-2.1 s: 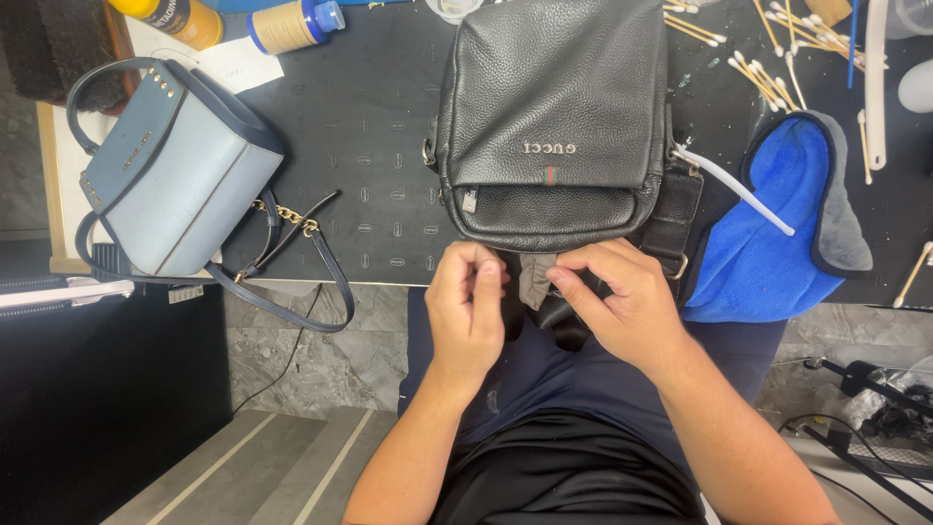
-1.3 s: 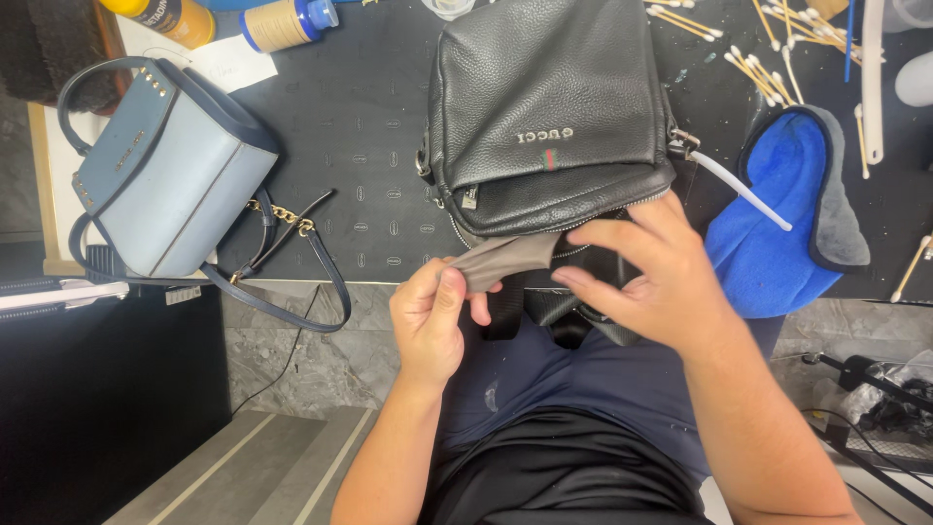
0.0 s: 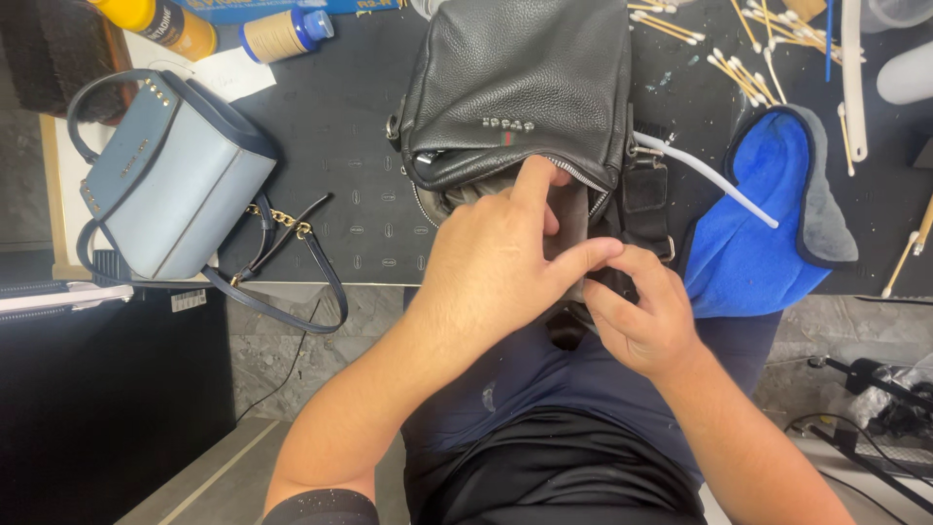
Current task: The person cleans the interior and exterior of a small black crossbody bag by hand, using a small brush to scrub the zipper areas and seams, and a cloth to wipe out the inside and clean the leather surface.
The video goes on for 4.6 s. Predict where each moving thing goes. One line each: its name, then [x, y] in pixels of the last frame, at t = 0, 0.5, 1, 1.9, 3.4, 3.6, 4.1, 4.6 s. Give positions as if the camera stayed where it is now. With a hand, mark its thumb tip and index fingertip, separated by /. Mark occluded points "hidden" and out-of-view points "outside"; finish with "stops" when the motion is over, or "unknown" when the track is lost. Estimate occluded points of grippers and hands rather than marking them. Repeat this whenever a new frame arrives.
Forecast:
left hand: [611, 250]/[555, 182] [572, 250]/[539, 197] [542, 250]/[530, 202] [565, 274]/[529, 217] [569, 275]/[563, 260] [575, 291]/[549, 270] [556, 286]/[555, 265] [555, 283]/[557, 267]
right hand: [582, 288]/[582, 281] [569, 279]/[576, 276] [584, 275]/[584, 260] [579, 275]/[574, 263] [588, 275]/[579, 271] [591, 274]/[580, 271] [594, 282]/[593, 267] [585, 280]/[586, 271]

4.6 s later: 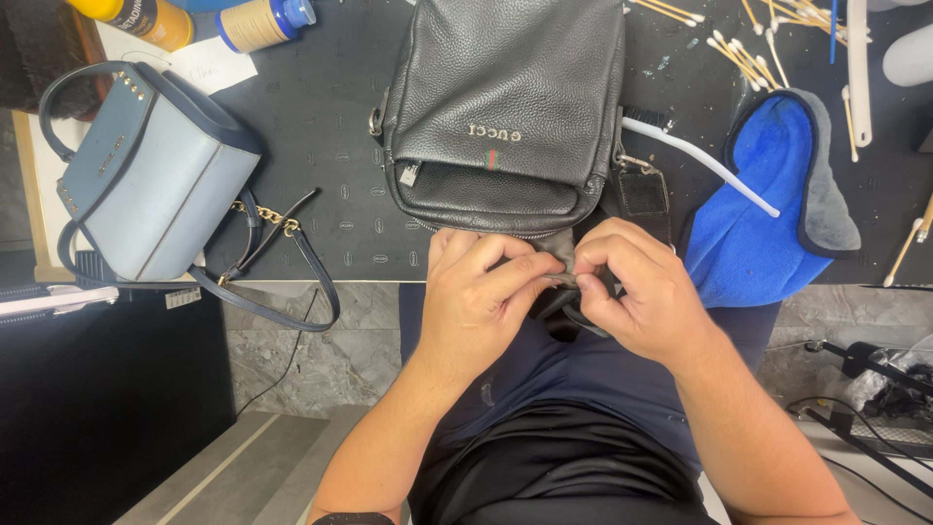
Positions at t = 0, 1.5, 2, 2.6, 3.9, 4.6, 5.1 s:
black leather crossbody bag: [504, 112] [514, 99] [509, 96] [507, 108] [496, 229] [578, 207] [600, 215]
left hand: [551, 281]/[553, 265] [501, 243]/[535, 172] [493, 200]/[538, 161] [516, 203]/[509, 172] [536, 213]/[545, 180] [571, 191]/[584, 149] [576, 203]/[589, 161]
right hand: [582, 277]/[583, 268] [583, 221]/[592, 181] [589, 247]/[591, 232] [617, 236]/[642, 232] [528, 318]/[626, 188] [674, 312]/[846, 280] [706, 354]/outside

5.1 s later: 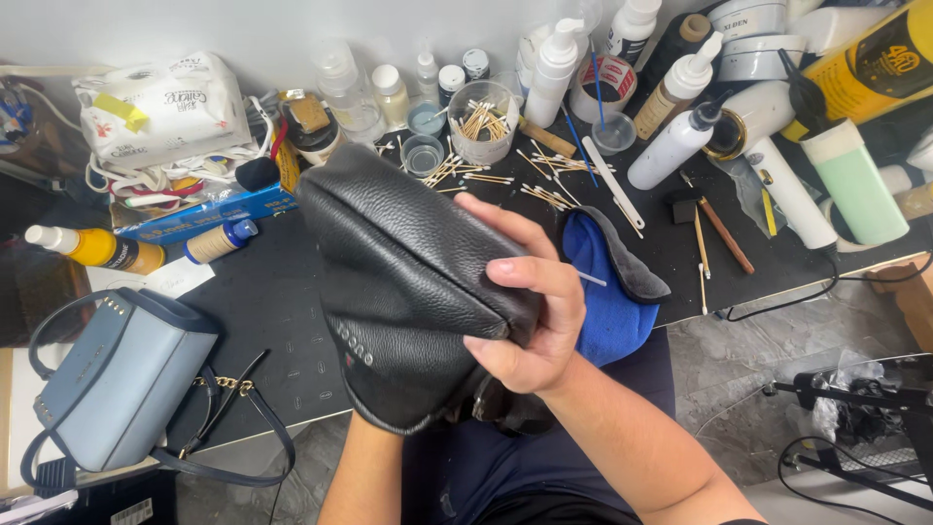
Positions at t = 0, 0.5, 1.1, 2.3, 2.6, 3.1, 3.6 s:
black leather crossbody bag: [415, 286] [379, 321] [408, 354] [468, 263] [455, 272] [448, 297] [452, 272]
left hand: [423, 292]/[428, 268] [423, 326]/[428, 300] [405, 358]/[415, 334] [376, 378]/[369, 376] [368, 381]/[401, 370] [446, 397]/[443, 362] [387, 400]/[360, 351]
right hand: [466, 328]/[497, 260] [422, 427]/[430, 271] [450, 408]/[451, 223] [544, 224]/[496, 203] [539, 230]/[489, 213] [505, 275]/[472, 222] [531, 250]/[489, 222]

